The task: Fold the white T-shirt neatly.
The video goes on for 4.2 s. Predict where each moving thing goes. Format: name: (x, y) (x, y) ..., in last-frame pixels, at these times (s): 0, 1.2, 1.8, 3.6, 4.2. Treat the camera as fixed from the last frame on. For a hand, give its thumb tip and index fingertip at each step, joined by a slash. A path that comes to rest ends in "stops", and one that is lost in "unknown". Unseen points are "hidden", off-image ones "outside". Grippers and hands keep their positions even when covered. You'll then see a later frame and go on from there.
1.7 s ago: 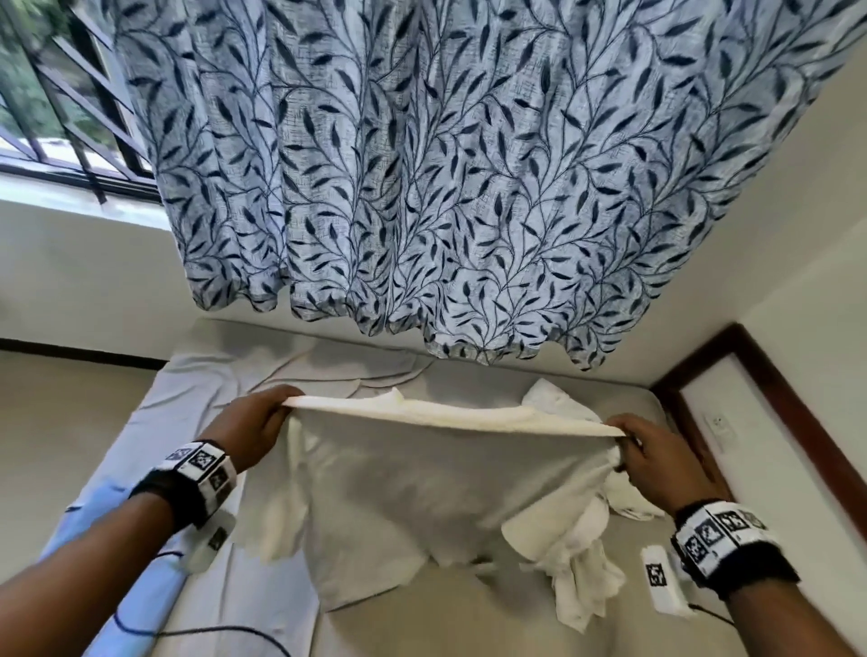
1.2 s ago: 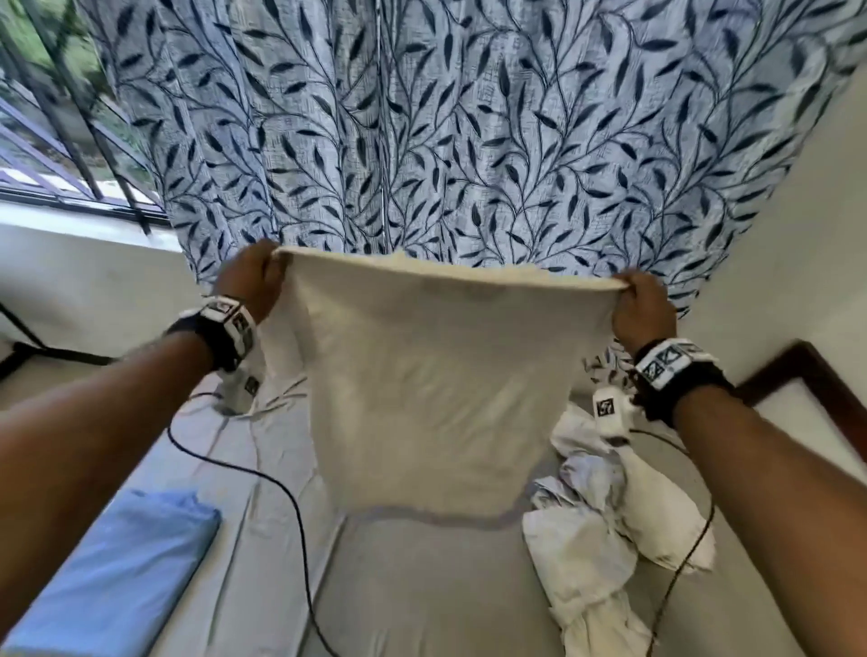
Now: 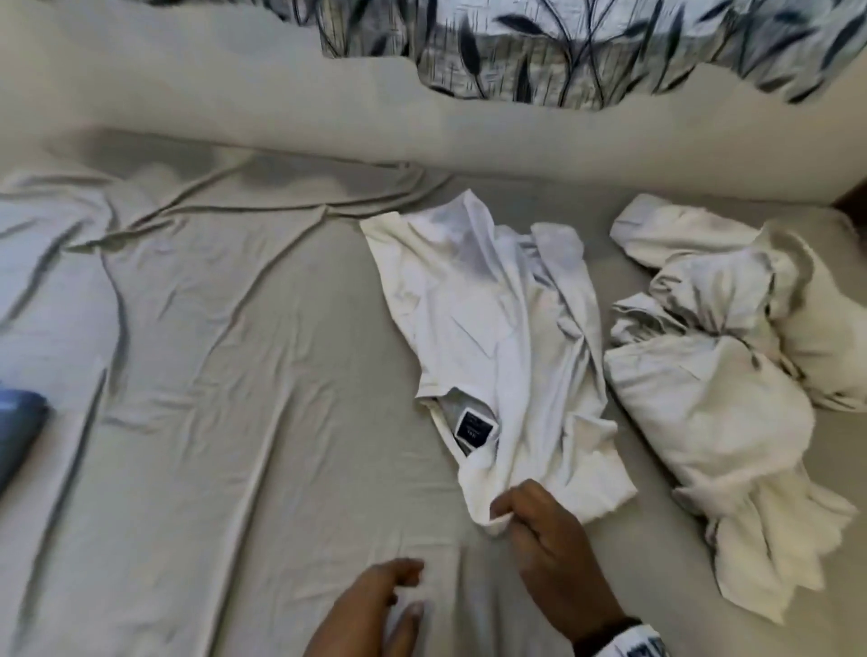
white T-shirt: (508, 355) (562, 464) (389, 345) (385, 425) (385, 425)

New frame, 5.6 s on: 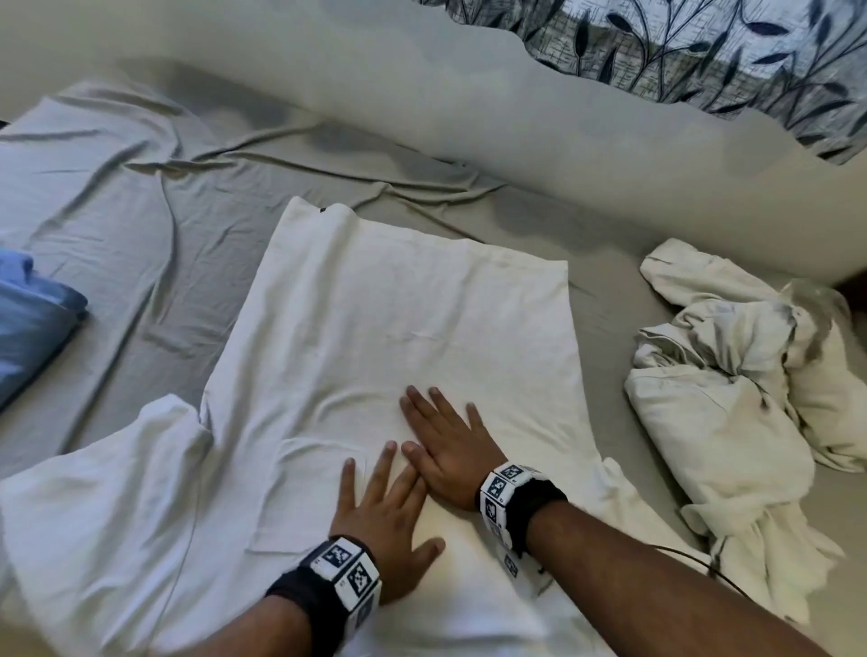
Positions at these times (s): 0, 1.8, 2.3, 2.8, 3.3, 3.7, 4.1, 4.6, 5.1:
white T-shirt: (400, 406) (400, 406) (400, 406) (400, 406) (373, 378) (372, 386) (371, 392) (367, 395) (355, 392)

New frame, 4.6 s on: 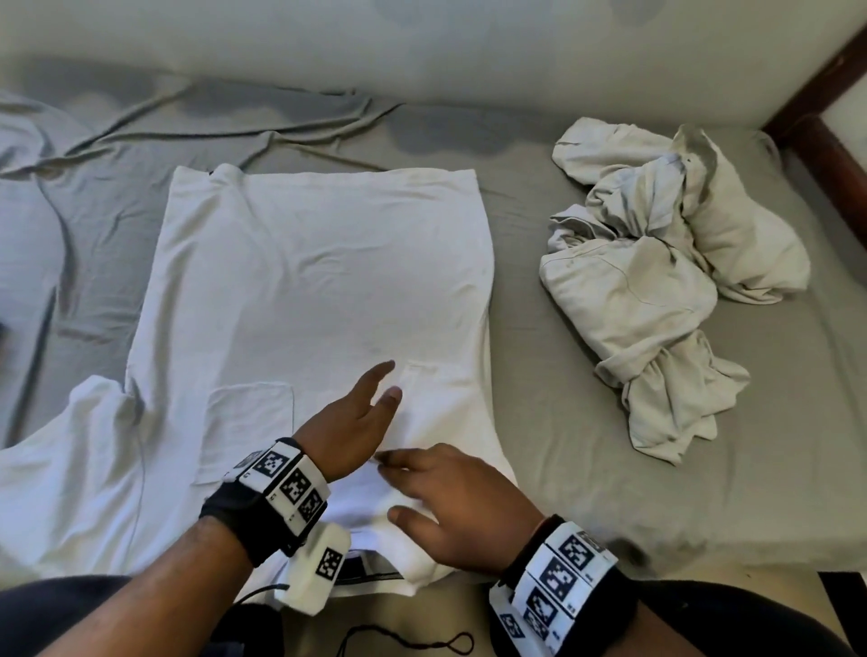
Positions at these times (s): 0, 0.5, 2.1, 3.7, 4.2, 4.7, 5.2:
white T-shirt: (314, 345) (306, 346) hidden (316, 357) (303, 349) (297, 349) (299, 357)
left hand: (399, 387)/(397, 364) (362, 466)/(380, 434) unknown
right hand: (395, 511)/(379, 467) (389, 538)/(365, 500) unknown

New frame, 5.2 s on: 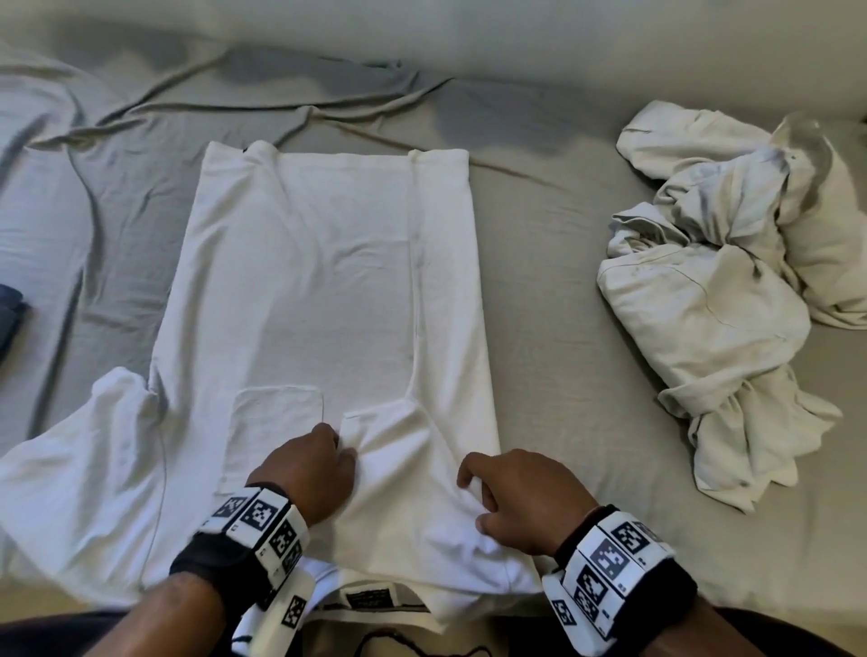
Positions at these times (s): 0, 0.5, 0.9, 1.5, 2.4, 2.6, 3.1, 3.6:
white T-shirt: (328, 352) (329, 352) (331, 345) (328, 334) (321, 337) (318, 337) (321, 339) (324, 343)
left hand: (350, 441)/(333, 449) (361, 450)/(342, 458) (348, 430)/(334, 432) (330, 484)/(309, 491) (417, 421)/(401, 391) (420, 410)/(408, 402) (494, 479)/(507, 434) (489, 538)/(493, 450)
right hand: (481, 511)/(462, 477) (496, 523)/(477, 490) (465, 487)/(472, 475) (489, 485)/(486, 475) (504, 612)/(520, 586) (516, 606)/(542, 603) (536, 624)/(556, 637) (519, 647)/(535, 621)

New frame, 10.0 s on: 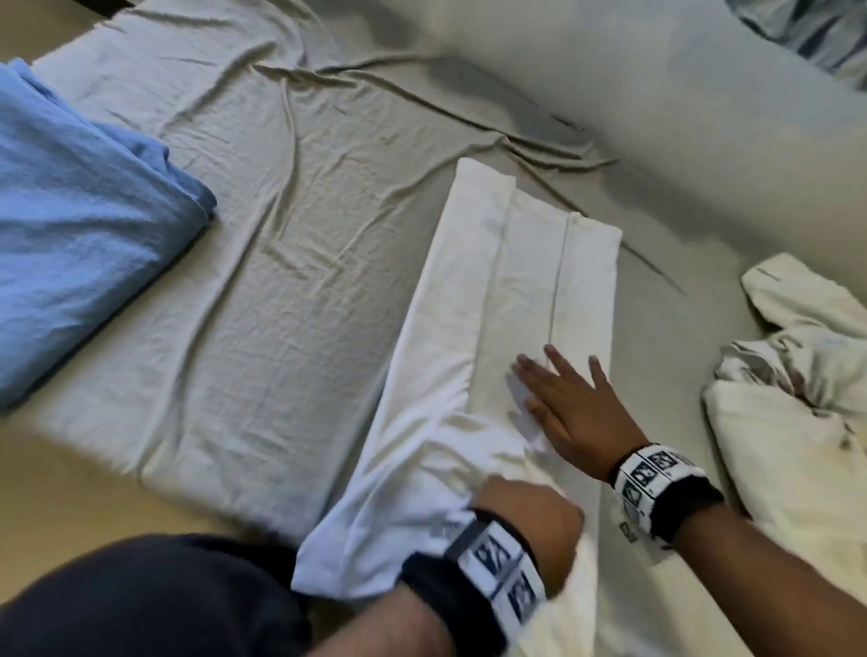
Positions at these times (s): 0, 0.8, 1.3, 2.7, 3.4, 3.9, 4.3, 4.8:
white T-shirt: (494, 386) (491, 389) (494, 390) (492, 393) (493, 389) (492, 390) (498, 402) (500, 412)

